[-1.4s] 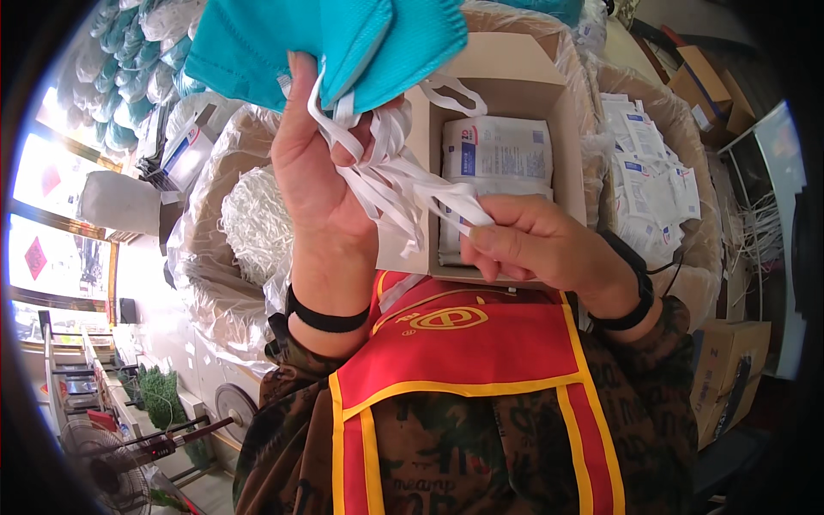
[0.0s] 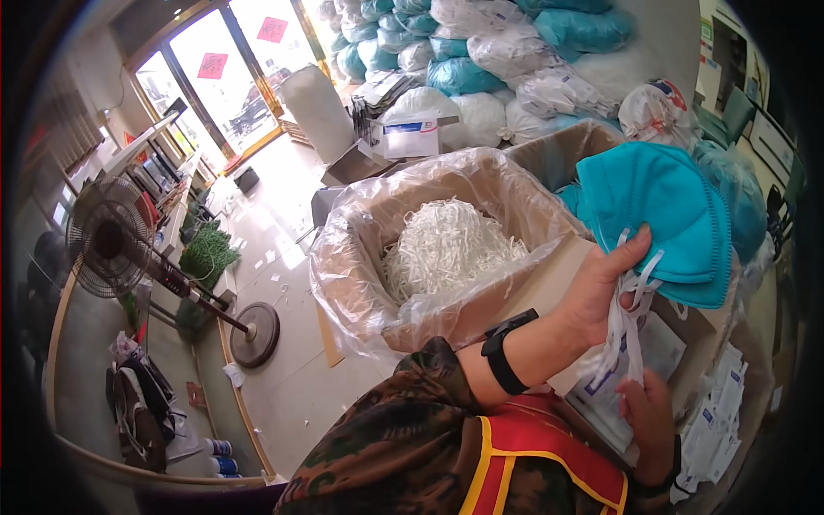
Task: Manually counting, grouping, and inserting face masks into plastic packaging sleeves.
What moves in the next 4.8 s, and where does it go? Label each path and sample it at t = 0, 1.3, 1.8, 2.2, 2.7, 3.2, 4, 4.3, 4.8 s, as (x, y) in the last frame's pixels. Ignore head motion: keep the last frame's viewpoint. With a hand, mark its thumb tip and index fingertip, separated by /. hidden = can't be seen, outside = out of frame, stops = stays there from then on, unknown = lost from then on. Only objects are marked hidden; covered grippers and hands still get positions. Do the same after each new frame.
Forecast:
stack of teal face masks: (659, 216) (555, 223) (667, 242) (702, 266) (667, 213) (595, 449) (543, 277) (552, 242) (598, 334)
bunch of white elastic straps: (628, 322) hidden (624, 327) (650, 344) (644, 326) (638, 412) hidden hidden hidden
left hand: (641, 228)/(650, 240) (522, 240)/(527, 217) (648, 231)/(660, 234) (682, 235)/(695, 258) (647, 199)/(669, 230) (589, 397)/(634, 389) (510, 251)/(529, 242) (550, 229)/(560, 213) (612, 340)/(621, 322)
right hand: (628, 387)/(620, 390) (702, 473)/(683, 496) (695, 371)/(672, 397) (664, 341)/(609, 373) (634, 393)/(611, 420) (649, 435)/(634, 451) outside (674, 508)/outside outside

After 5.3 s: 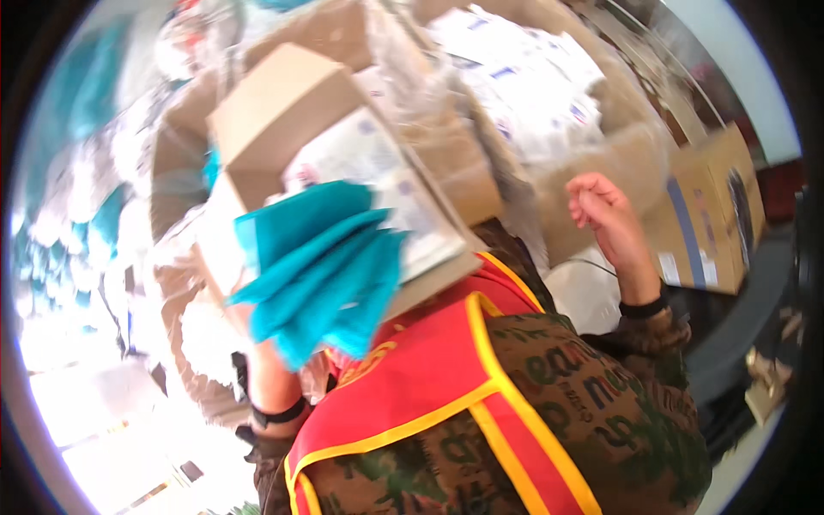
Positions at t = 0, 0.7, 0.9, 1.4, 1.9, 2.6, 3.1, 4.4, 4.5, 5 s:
stack of teal face masks: (322, 268) (319, 225) (304, 208) (311, 218) (307, 225) (287, 235) (358, 327) (251, 237) (264, 245) (361, 372)
bunch of white elastic straps: hidden (326, 322) (307, 296) (332, 299) (352, 315) (320, 280) (364, 352) (326, 307) (330, 306) (446, 451)
left hand: (324, 270)/(299, 242) (321, 273)/(307, 233) (290, 288)/(270, 253) (278, 330)/(229, 305) (307, 290)/(319, 253) (275, 290)/(253, 259) (373, 348)/(351, 288) (256, 303)/(237, 285) (272, 308)/(252, 288) (343, 419)/(337, 411)
right hand: (582, 200)/(569, 186) (345, 252)/(297, 190) (332, 198)/(302, 143) (362, 223)/(324, 170) (291, 191)/(279, 173) (367, 280)/(343, 273) (344, 386)/(336, 385) (354, 345)/(352, 335) (361, 353)/(355, 339) (467, 505)/(470, 463)

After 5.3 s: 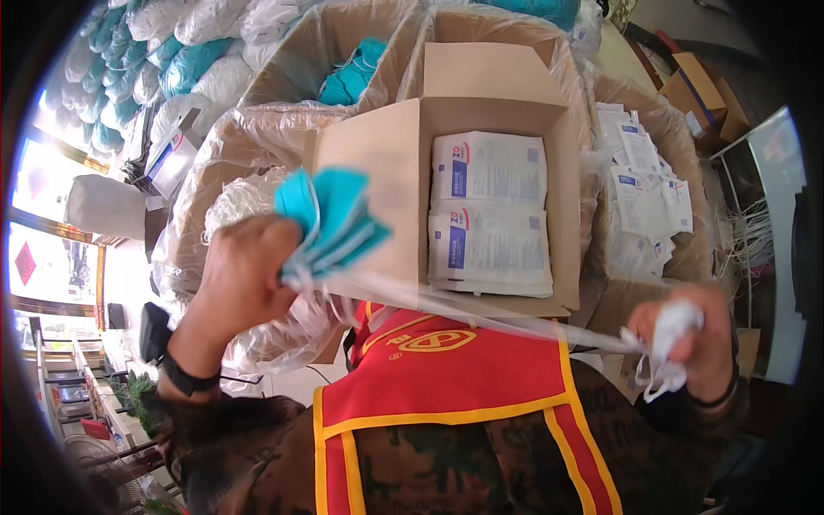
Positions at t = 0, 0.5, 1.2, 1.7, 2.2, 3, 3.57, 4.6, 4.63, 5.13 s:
stack of teal face masks: (330, 221) (457, 143) (479, 314) (313, 207) (471, 189) (432, 167) hidden (449, 151) (443, 153) (477, 330)
bunch of white elastic straps: (667, 341) (492, 262) (543, 414) (623, 355) (468, 296) (507, 282) (479, 367) (469, 279) (467, 286) (497, 433)
left hand: (300, 283)/(301, 260) (406, 211)/(416, 191) (425, 348)/(429, 335) (322, 242)/(306, 226) (472, 261)/(447, 199) (430, 241)/(467, 232) (476, 330)/(508, 290) (412, 189)/(421, 186) (412, 187)/(420, 182) (438, 353)/(444, 336)
right hand: (658, 360)/(645, 338) (466, 246)/(445, 211) (541, 467)/(551, 427) (605, 393)/(601, 367) (515, 221)/(486, 163) (536, 200)/(487, 224) (490, 394)/(487, 377) (477, 304)/(465, 280) (461, 328)/(458, 301) (503, 462)/(528, 432)

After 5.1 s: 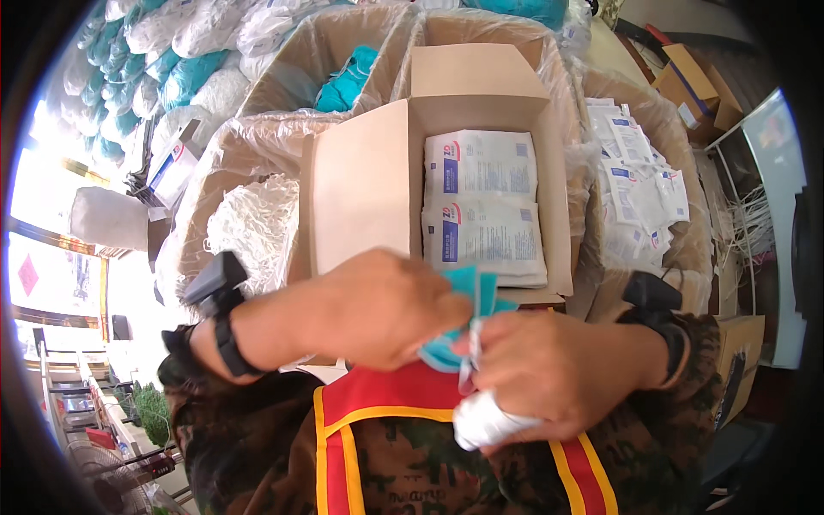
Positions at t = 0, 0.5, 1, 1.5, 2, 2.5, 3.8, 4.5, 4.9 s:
stack of teal face masks: (466, 315) (322, 265) (404, 138) (440, 185) (342, 236) (325, 50) hidden hidden hidden
bunch of white elastic straps: (489, 415) (652, 366) (520, 190) (504, 257) (632, 326) (541, 247) hidden hidden hidden
white printed mask packets: (484, 238) (484, 238) (484, 238) (484, 238) (484, 238) (484, 238) (484, 238) (471, 254) (450, 239)
left hand: (429, 339)/(434, 321) (304, 313)/(296, 299) (362, 186)/(365, 165) (415, 223)/(408, 193) (330, 277)/(332, 249) (310, 56)/(291, 57) (384, 219)/(386, 203) (405, 218)/(405, 212) (435, 237)/(428, 224)
right hand: (496, 445)/(519, 412) (641, 416)/(629, 362) (526, 169)/(492, 155) (492, 280)/(481, 248) (608, 375)/(604, 341) (532, 255)/(523, 241) (468, 221)/(467, 196) (469, 245)/(470, 216) (485, 250)/(486, 226)

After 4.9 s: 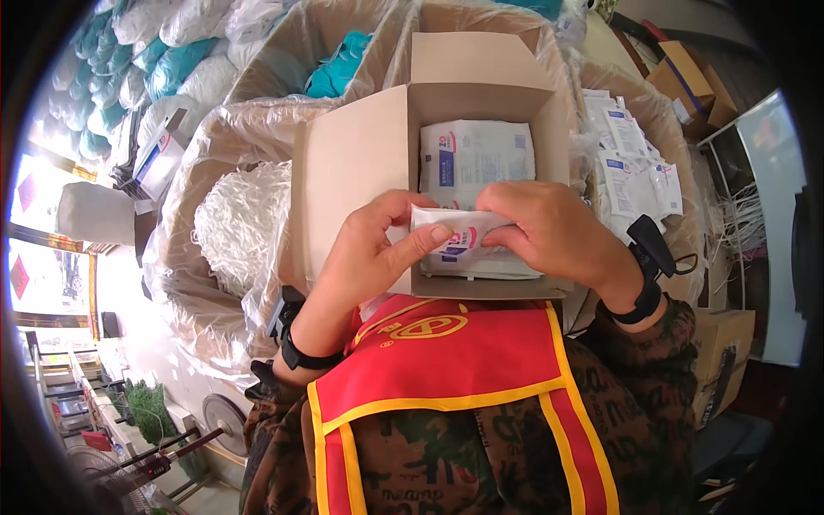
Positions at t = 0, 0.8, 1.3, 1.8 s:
white printed mask packets: (463, 232) (505, 233) (494, 268) (489, 267)
left hand: (438, 227)/(430, 213) (434, 206)/(431, 210) (456, 227)/(450, 230) (436, 207)/(439, 222)
right hand: (490, 242)/(493, 216) (501, 226)/(502, 206) (476, 230)/(481, 219) (470, 246)/(475, 244)

